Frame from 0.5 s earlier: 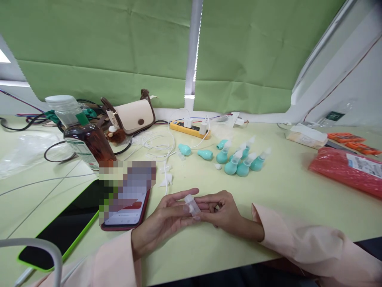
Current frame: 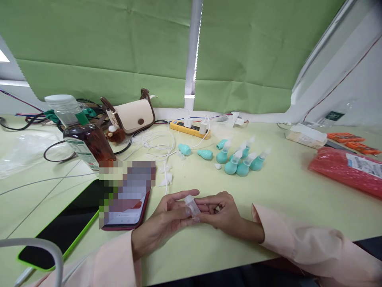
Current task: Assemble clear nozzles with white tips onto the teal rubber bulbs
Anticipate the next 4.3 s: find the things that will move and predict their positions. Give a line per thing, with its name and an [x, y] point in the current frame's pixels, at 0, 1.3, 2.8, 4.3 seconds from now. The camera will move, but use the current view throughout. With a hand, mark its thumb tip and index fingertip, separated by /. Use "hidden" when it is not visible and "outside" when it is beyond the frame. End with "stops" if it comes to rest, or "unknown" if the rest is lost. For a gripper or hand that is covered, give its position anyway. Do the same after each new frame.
clear plastic nozzle: [192, 207] [197, 204] [184, 191] [189, 198]
teal rubber bulb: [205, 155] [205, 155] [201, 154] [213, 202]
left hand: [193, 210]/[198, 192] [195, 210]/[200, 196] [192, 193]/[191, 199] [194, 201]/[193, 198]
right hand: [193, 219]/[189, 205] [202, 210]/[196, 200] [206, 158]/[205, 145] [208, 211]/[205, 197]

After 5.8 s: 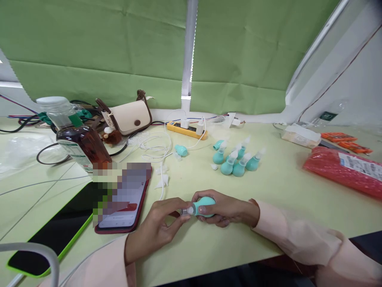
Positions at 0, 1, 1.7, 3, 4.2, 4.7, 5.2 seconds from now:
clear plastic nozzle: [189, 210] [177, 197] [180, 201] [188, 210] [190, 218] [189, 197] [196, 174]
teal rubber bulb: [205, 207] [190, 210] [169, 226] [175, 217] [178, 225] [178, 211] [202, 159]
white nozzle tip: [214, 167] [214, 167] hidden [197, 205] [199, 214] [196, 188] [201, 167]
left hand: [190, 218]/[196, 212] [181, 196]/[182, 195] [185, 204]/[183, 201] [194, 217]/[197, 218] [196, 223]/[204, 223] [192, 218]/[190, 189] [189, 220]/[192, 225]
right hand: [197, 212]/[196, 209] [199, 209]/[190, 202] [216, 168]/[209, 166] [203, 211]/[196, 202] [204, 224]/[193, 215] [191, 185]/[187, 189] [199, 143]/[201, 137]

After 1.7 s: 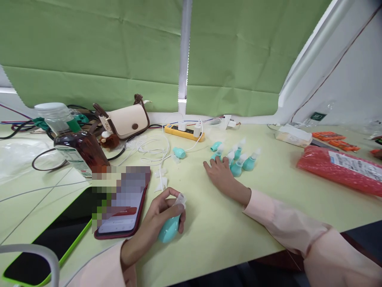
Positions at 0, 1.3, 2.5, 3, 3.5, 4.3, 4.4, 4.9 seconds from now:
clear plastic nozzle: [180, 203] [188, 211] [191, 219] [188, 198] [195, 176] [202, 150] stops
teal rubber bulb: [169, 228] [175, 219] [179, 227] [178, 213] [200, 161] stops
white nozzle tip: hidden [196, 206] [199, 215] [195, 190] [199, 169] [203, 145] stops
clear plastic nozzle: [162, 173] [162, 173] [162, 173] [162, 173] [162, 173] [162, 173] [170, 174] [177, 203]
left hand: [184, 205]/[183, 202] [194, 218]/[197, 219] [196, 223]/[204, 223] [192, 219]/[190, 191] [189, 221]/[193, 227] [187, 217]/[168, 234] [184, 214]/[167, 230] [183, 205]/[185, 199]
right hand: [214, 169]/[207, 167] [203, 212]/[196, 203] [204, 224]/[193, 216] [190, 187]/[187, 191] [197, 145]/[198, 139] [170, 174]/[167, 171] [174, 174]/[171, 170] [185, 196]/[183, 195]

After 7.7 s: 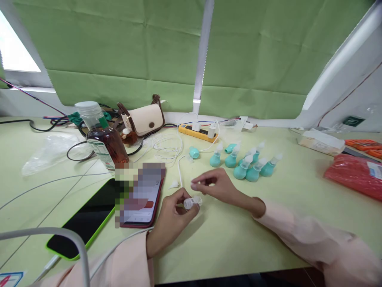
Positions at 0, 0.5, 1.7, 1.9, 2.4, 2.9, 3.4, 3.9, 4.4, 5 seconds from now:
clear plastic nozzle: [192, 203] [199, 206] [199, 212] [198, 212] [199, 212] [195, 209] [203, 212] [204, 213] stops
small white valve insert: [193, 185] [207, 204] [207, 210] [206, 211] [207, 211] [207, 212] [208, 212] stops
left hand: [198, 204]/[192, 206] [205, 211]/[206, 205] [204, 215]/[205, 217] [204, 215]/[205, 218] [204, 216]/[204, 218] [204, 213]/[203, 211] [208, 215]/[210, 208] [209, 217]/[213, 213] [209, 218]/[212, 214] [208, 220]/[210, 217]
right hand: [191, 188]/[190, 185] [207, 208]/[202, 204] [210, 212]/[203, 211] [211, 213]/[204, 211] [212, 215]/[205, 212] [209, 222]/[201, 211] [204, 218]/[201, 211] [212, 203]/[208, 218] [208, 219]/[206, 217] [206, 218]/[206, 220]

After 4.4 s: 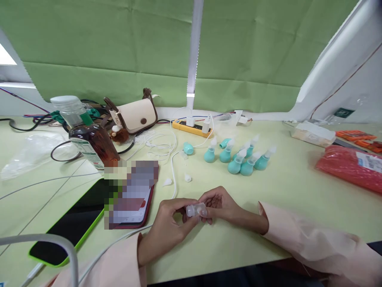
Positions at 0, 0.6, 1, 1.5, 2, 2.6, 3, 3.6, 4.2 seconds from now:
clear plastic nozzle: [196, 210] [195, 213] [189, 206] [192, 204] [188, 195] [190, 210] [196, 204] [194, 208] [195, 212]
teal rubber bulb: [188, 149] [188, 149] [188, 149] [186, 149] [216, 189] [216, 193] [217, 197] [216, 207] [215, 204]
left hand: [201, 216]/[205, 211] [201, 218]/[203, 214] [192, 211]/[194, 203] [196, 209]/[196, 199] [193, 198]/[193, 193] [197, 214]/[192, 208] [197, 204]/[200, 211] [199, 206]/[198, 217] [199, 218]/[201, 216]
right hand: [201, 216]/[199, 215] [198, 216]/[199, 217] [187, 162]/[184, 156] [187, 152]/[186, 149] [222, 200]/[213, 184] [224, 197]/[209, 188] [213, 205]/[210, 195] [209, 218]/[205, 204] [209, 220]/[203, 203]

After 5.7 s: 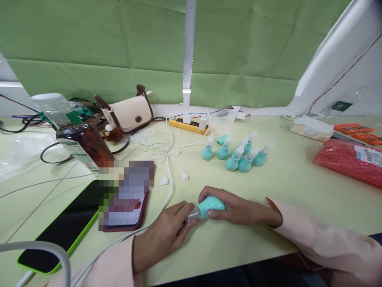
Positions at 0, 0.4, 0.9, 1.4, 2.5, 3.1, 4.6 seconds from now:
clear plastic nozzle: [193, 214] [195, 216] [182, 208] [184, 202] [190, 209] [189, 213] [222, 168]
teal rubber bulb: [212, 206] [212, 212] [174, 220] [175, 214] [179, 218] [179, 221] [217, 177]
white nozzle tip: [184, 176] [184, 176] [184, 176] [190, 176] [198, 205] [198, 209] [225, 162]
left hand: [195, 221]/[199, 217] [195, 223]/[200, 219] [184, 213]/[188, 205] [189, 207]/[188, 204] [197, 214]/[196, 220] [197, 219]/[197, 221] [189, 213]/[197, 211]
right hand: [207, 216]/[202, 207] [203, 198]/[202, 209] [204, 183]/[198, 176] [189, 182]/[188, 182] [206, 213]/[202, 202] [203, 219]/[198, 209] unknown

